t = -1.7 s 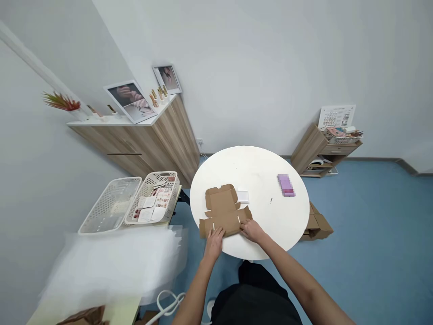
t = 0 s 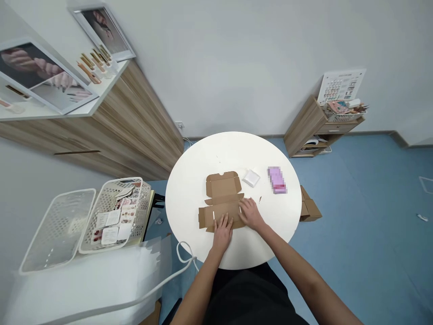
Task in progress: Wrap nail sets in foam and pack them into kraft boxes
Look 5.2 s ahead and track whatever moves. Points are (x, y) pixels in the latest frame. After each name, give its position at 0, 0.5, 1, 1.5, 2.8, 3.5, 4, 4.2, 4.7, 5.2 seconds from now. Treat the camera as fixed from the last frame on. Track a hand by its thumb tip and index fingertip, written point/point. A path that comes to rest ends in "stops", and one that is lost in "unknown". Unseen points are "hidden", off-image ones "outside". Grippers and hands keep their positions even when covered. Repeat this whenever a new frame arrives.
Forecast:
kraft cardboard mailer box: (224, 202) (226, 208) stops
left hand: (228, 228)/(233, 218) (226, 234)/(231, 229) (227, 229)/(232, 228) (225, 229)/(232, 227) (232, 229)/(227, 205) stops
right hand: (241, 212)/(237, 202) (238, 231)/(234, 232) (238, 218)/(235, 216) (238, 196)/(239, 193) (242, 210)/(240, 211) (243, 222)/(245, 226) (243, 223)/(243, 226) (251, 215)/(250, 216) (245, 216)/(243, 224) (234, 219)/(241, 217)

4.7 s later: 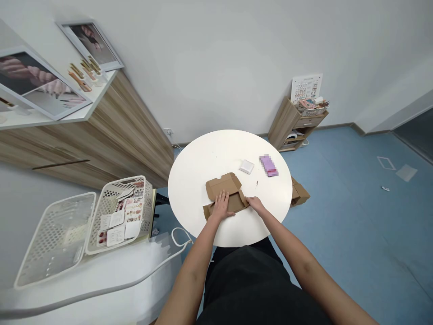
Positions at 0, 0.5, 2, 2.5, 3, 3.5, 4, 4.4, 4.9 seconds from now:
right hand: (246, 198)/(246, 205) (237, 202)/(242, 201) (238, 216)/(233, 193) unknown

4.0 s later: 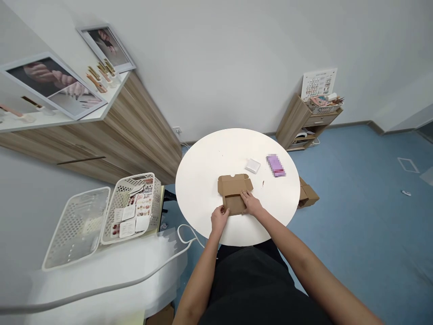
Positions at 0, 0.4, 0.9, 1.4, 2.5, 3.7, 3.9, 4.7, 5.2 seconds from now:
white foam-wrapped nail set: (252, 166) (252, 166) (252, 166) (252, 166) (250, 166) (236, 202) stops
left hand: (228, 209)/(226, 206) (227, 205)/(223, 206) (223, 206)/(223, 203) (241, 211)/(233, 194) (239, 207)/(230, 189) (240, 208)/(229, 191) (239, 208)/(230, 192) (217, 183)/(216, 182) (221, 192)/(221, 188)
right hand: (243, 215)/(239, 193) (244, 215)/(239, 193) (243, 216)/(239, 192) (242, 211)/(238, 194) (251, 166)/(253, 166) (240, 202)/(240, 194) (240, 201)/(240, 196) (240, 176)/(240, 176) (245, 186)/(242, 185)

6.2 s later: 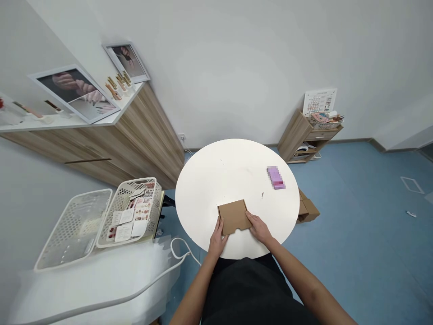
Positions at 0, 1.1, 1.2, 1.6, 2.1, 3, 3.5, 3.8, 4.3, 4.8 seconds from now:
kraft cardboard mailer box: (234, 217) (233, 208) (233, 208) (233, 207) (233, 207) (232, 208) (272, 212) (325, 228) (321, 211) (314, 198)
left hand: (227, 234)/(223, 217) (219, 206)/(221, 207) (220, 204)/(221, 207) (221, 205)/(220, 206) (220, 208)/(220, 204) (221, 212)/(217, 204) (263, 218)/(255, 209) (321, 232)/(312, 221) (328, 229)/(324, 224) (317, 217)/(313, 214)
right hand: (254, 228)/(246, 211) (245, 201)/(242, 200) (244, 200)/(242, 201) (243, 201)/(243, 202) (245, 204)/(242, 199) (245, 207)/(243, 201) (294, 216)/(288, 213) (346, 234)/(338, 233) (332, 214)/(332, 217) (308, 200)/(308, 202)

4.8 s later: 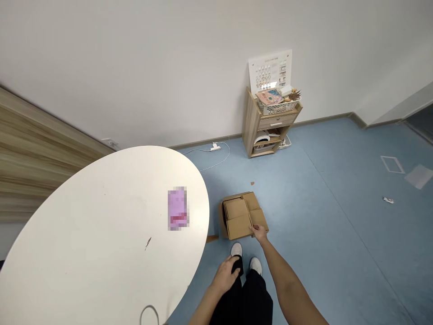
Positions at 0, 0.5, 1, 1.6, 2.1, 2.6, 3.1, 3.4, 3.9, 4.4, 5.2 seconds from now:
kraft cardboard mailer box: (258, 219) (259, 220) (261, 238) hidden hidden hidden hidden hidden hidden hidden hidden
clear hinged plastic case: hidden hidden hidden hidden hidden hidden outside outside hidden outside (63, 312)
left hand: (238, 269)/(240, 258) (249, 278)/(250, 265) (201, 313)/(199, 296) outside unknown
right hand: (247, 226)/(250, 226) (260, 232)/(258, 233) (269, 235)/(266, 236) outside outside outside outside outside unknown

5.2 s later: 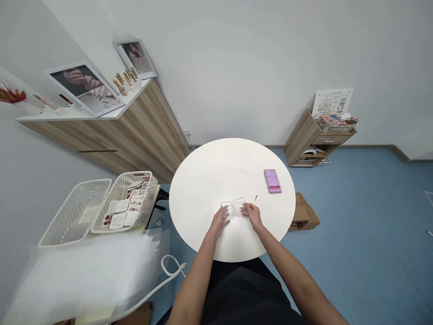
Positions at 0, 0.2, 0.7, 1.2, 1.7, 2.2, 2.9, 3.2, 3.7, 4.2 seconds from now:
card of teal press-on nails: hidden hidden hidden hidden hidden (135, 189) (159, 207) (197, 213) (224, 210) (223, 212)
left hand: (223, 205)/(228, 207) (221, 207)/(223, 209) (201, 217)/(201, 213) (130, 227)/(129, 220) (131, 227)/(131, 219) (131, 227)/(130, 220) (161, 213)/(156, 197) (198, 219)/(198, 205) (221, 216)/(221, 204) (221, 219)/(221, 205)
right hand: (245, 202)/(242, 206) (243, 204)/(242, 208) (237, 202)/(236, 199) (168, 201)/(168, 198) (136, 192)/(135, 190) (138, 188)/(137, 188) (159, 198)/(161, 200) (199, 203)/(199, 205) (250, 212)/(247, 212) (243, 209)/(240, 207)

